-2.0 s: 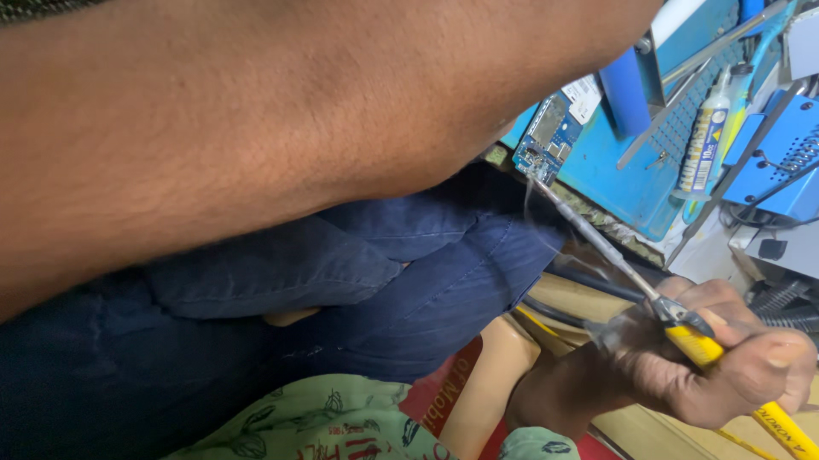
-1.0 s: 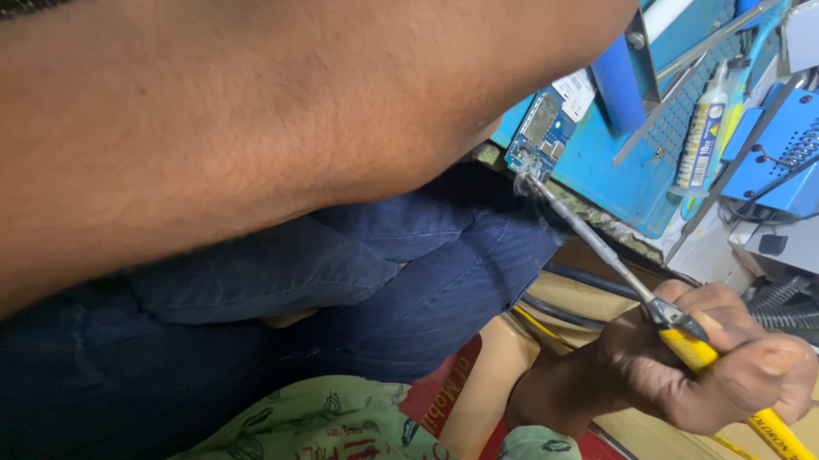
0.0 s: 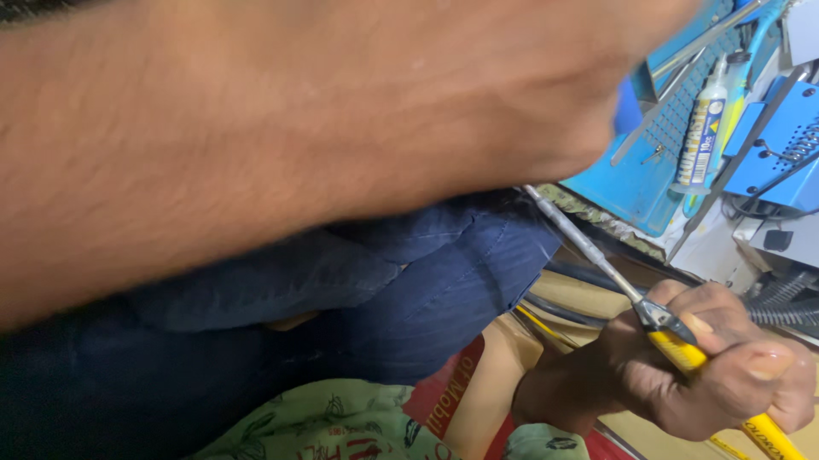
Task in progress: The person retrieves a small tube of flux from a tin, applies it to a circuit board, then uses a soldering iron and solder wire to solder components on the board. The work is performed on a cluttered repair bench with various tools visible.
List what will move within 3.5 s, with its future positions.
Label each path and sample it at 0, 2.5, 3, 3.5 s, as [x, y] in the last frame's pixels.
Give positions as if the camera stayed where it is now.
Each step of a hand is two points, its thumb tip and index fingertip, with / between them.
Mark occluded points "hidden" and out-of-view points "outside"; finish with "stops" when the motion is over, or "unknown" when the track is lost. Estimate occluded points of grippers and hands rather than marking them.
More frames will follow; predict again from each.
right hand: [758, 356]/[759, 360] [723, 332]/[766, 342] [756, 369]/[747, 342] [696, 347]/[716, 358]

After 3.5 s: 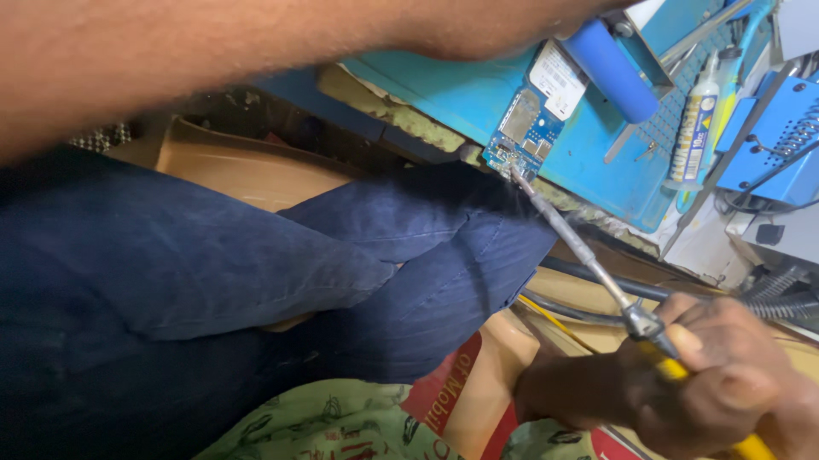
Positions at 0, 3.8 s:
yellow-handled soldering iron: [644, 326] [680, 313]
right hand: [690, 341]/[709, 352] [724, 278]/[744, 322]

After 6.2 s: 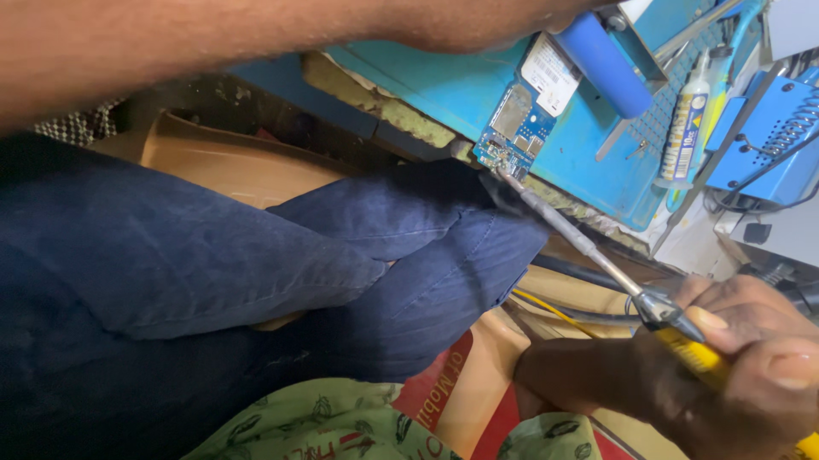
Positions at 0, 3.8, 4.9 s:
yellow-handled soldering iron: [657, 310] [644, 321] [638, 326]
right hand: [715, 295]/[745, 329] [643, 322]/[679, 332] [672, 371]/[673, 363]

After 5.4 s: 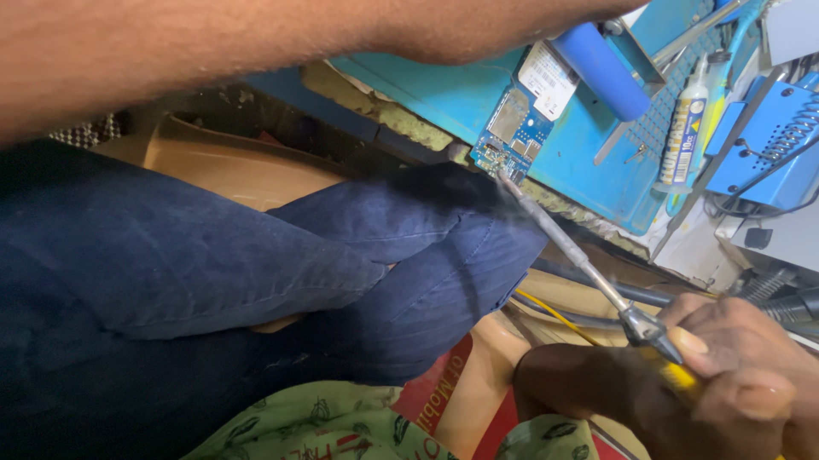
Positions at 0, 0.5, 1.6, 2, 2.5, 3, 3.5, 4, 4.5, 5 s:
yellow-handled soldering iron: [642, 328] [645, 320] [671, 288] [656, 310] [643, 321] [645, 318] [643, 316] [627, 329] [638, 330] [640, 328]
left hand: outside/[575, 25] outside/[580, 22] outside/[564, 26] outside/[566, 27] outside/[563, 33] outside/[565, 30] outside/[570, 27] [616, 5]/[566, 34] [618, 4]/[566, 36] [616, 13]/[563, 41]
right hand: [653, 347]/[669, 347] [687, 362]/[701, 347] [753, 306]/[743, 317] [745, 336]/[757, 330] [660, 326]/[685, 323] [682, 327]/[721, 319] [682, 344]/[688, 347] [640, 360]/[652, 362] [622, 351]/[650, 345] [630, 340]/[671, 346]

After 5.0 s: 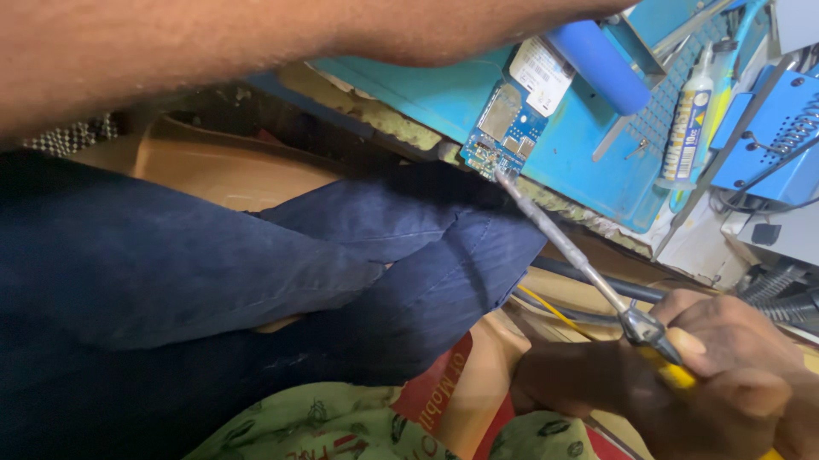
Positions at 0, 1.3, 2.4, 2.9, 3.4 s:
left hand: outside/[561, 31] [615, 4]/[557, 35] outside/[552, 30] outside/[551, 38] outside/[531, 28]
right hand: [633, 341]/[674, 347] [638, 355]/[690, 355] [635, 362]/[664, 367] [632, 382]/[675, 358] [635, 363]/[680, 335]

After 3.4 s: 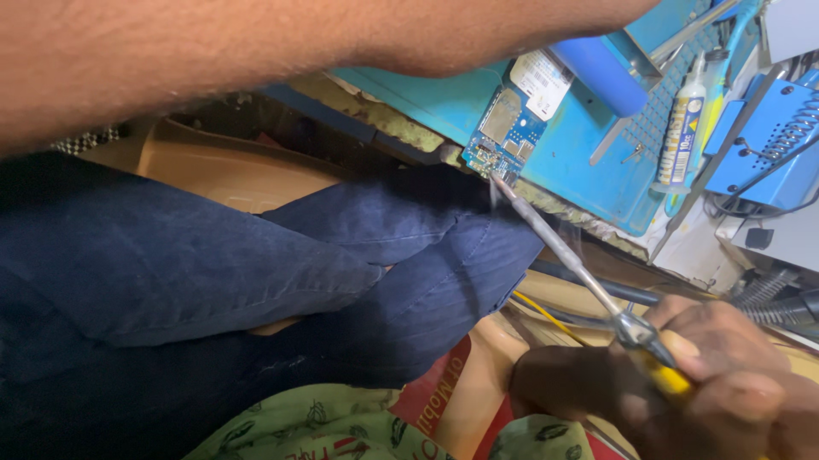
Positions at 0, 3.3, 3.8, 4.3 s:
yellow-handled soldering iron: [635, 332] [628, 328] [607, 311] [595, 299]
right hand: [632, 364]/[676, 336] [668, 359]/[678, 365] [647, 334]/[662, 319] [602, 331]/[640, 325]

